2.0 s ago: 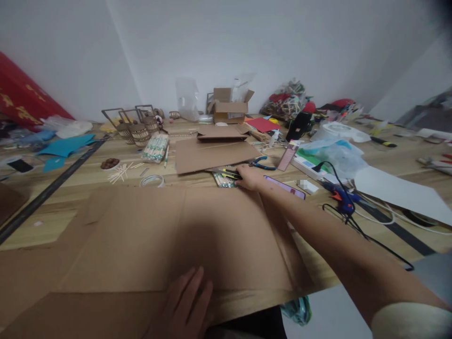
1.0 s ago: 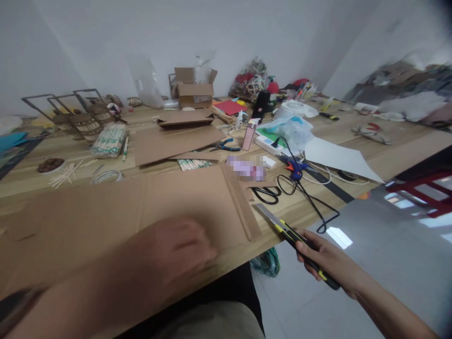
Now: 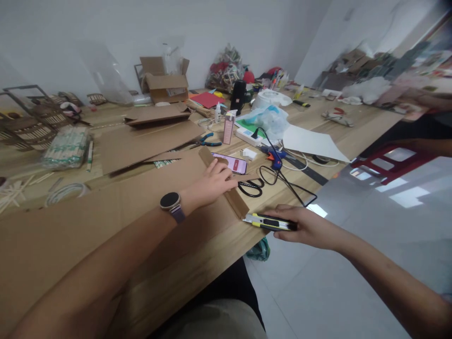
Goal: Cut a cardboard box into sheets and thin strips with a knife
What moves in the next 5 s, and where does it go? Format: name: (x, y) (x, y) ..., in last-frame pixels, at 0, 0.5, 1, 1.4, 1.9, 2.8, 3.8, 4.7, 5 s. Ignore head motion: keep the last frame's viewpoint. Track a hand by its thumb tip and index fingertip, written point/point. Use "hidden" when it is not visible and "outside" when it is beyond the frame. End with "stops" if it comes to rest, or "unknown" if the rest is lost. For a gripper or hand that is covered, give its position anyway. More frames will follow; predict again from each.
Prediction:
yellow and black utility knife: (270, 222) (269, 225) (266, 230) (264, 223) (257, 238) (235, 257) (207, 273) (188, 284) (181, 290)
large creased cardboard sheet: (124, 217) (122, 231) stops
left hand: (226, 183)/(232, 188) (176, 238)/(192, 216) (179, 242)/(194, 221) (183, 235)/(195, 216) (182, 233)/(195, 217) (149, 228)/(163, 212) stops
right hand: (273, 233)/(256, 217) (271, 229)/(254, 214) (267, 233)/(252, 217) (262, 228)/(251, 210) (262, 245)/(251, 227) (231, 268)/(229, 243) (196, 286)/(197, 257) (176, 299)/(178, 267) (169, 305)/(174, 272)

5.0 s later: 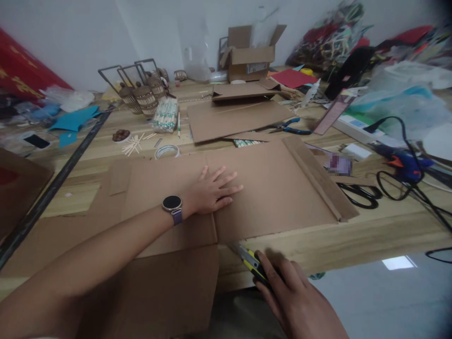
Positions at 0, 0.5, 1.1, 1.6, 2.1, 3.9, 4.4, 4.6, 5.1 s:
yellow and black utility knife: (256, 267) (256, 265) (256, 272) (268, 256) (264, 244) (284, 252) stops
large creased cardboard sheet: (212, 198) (212, 198) (212, 199) (214, 188) (215, 186) (194, 169) (174, 146) (180, 141) (231, 159)
cardboard flap piece: hidden hidden hidden hidden hidden (252, 203) (288, 112) (278, 115) (253, 102)
right hand: (259, 278)/(256, 250) (260, 275)/(257, 248) (259, 284)/(257, 253) (266, 265)/(266, 238) (262, 250)/(260, 230) (278, 176)/(289, 167) (325, 89)/(318, 95) (320, 59)/(313, 67) (384, 120)/(369, 118)

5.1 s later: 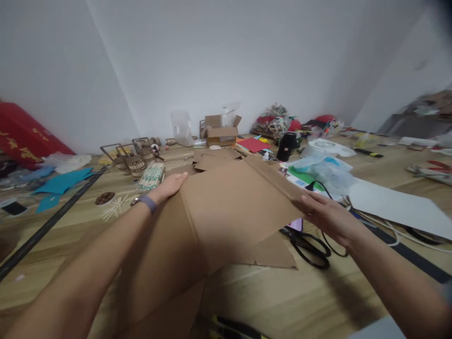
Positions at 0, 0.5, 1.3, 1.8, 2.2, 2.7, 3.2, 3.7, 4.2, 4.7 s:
yellow and black utility knife: (239, 330) (239, 330) outside (222, 335) (139, 304) (125, 317) (119, 322) (115, 324) (121, 321) (127, 317)
large creased cardboard sheet: (201, 221) (212, 228) (208, 237) stops
left hand: (192, 179)/(189, 182) (208, 191)/(206, 184) outside/(178, 308) outside/(184, 323) outside/(161, 329) outside/(163, 334) outside/(163, 332) outside/(161, 336) outside outside
right hand: (296, 195)/(290, 191) (299, 243)/(296, 235) (248, 324)/(247, 324) (215, 336)/(207, 295) (141, 309)/(146, 303) (139, 314)/(144, 309) (152, 308)/(147, 313) (156, 307)/(150, 312) (167, 300)/(159, 309) (177, 294)/(170, 304)

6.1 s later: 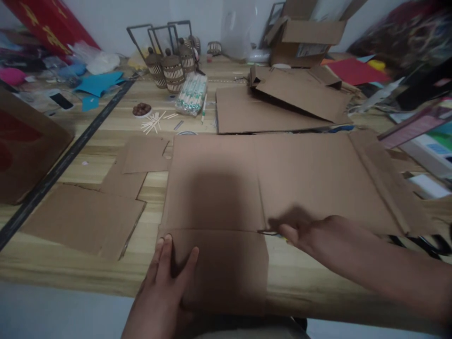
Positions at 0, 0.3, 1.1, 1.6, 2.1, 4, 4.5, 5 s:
yellow and black utility knife: (281, 238) (302, 244) (403, 273) (403, 273) (403, 273) (331, 211) (382, 222) outside
large creased cardboard sheet: (261, 181) (261, 181) (261, 181) (261, 186) (268, 185) hidden hidden (264, 195)
left hand: (171, 299)/(191, 253) (171, 295)/(191, 251) (155, 249)/(149, 222) (154, 282)/(164, 254) (148, 281)/(145, 271) unknown

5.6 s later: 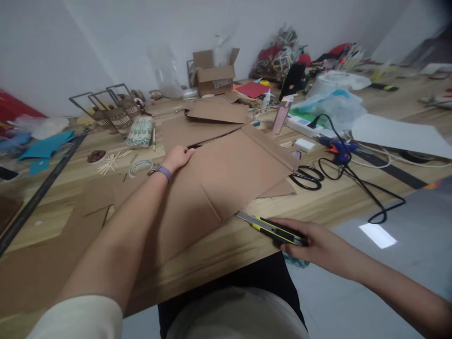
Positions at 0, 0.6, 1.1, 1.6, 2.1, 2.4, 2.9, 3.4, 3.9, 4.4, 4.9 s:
yellow and black utility knife: (275, 230) (260, 210) (263, 198) (254, 196) (251, 201) (248, 204) (249, 207) (252, 199) (248, 201) (244, 211) (238, 216)
large creased cardboard sheet: (206, 190) (197, 178) (201, 177) (204, 180) (207, 184) (208, 186) (209, 186) (211, 180) (211, 181) (210, 180) (209, 177)
left hand: (195, 152)/(190, 155) (177, 134)/(178, 147) (181, 137)/(177, 144) unknown
right hand: (280, 248)/(264, 225) (263, 222)/(244, 204) (269, 208)/(242, 195) (260, 203)/(240, 193) (260, 207)/(243, 198) (253, 214)/(243, 200) (254, 214)/(246, 203) (255, 206)/(246, 195) (254, 210)/(244, 198) (250, 220)/(242, 204) (246, 224)/(237, 208)

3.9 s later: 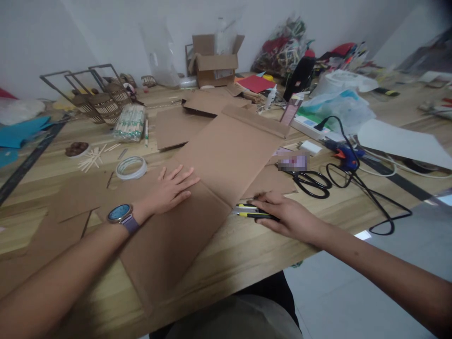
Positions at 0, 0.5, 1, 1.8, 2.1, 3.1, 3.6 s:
yellow and black utility knife: (257, 213) (252, 224) (247, 229) (247, 226) (245, 240) (232, 272) (216, 284)
right hand: (259, 220)/(247, 205) (254, 231)/(245, 212) (250, 236)/(240, 216) (253, 235)/(242, 217) (248, 247)/(238, 226) (238, 279)/(227, 252) (227, 298)/(218, 268)

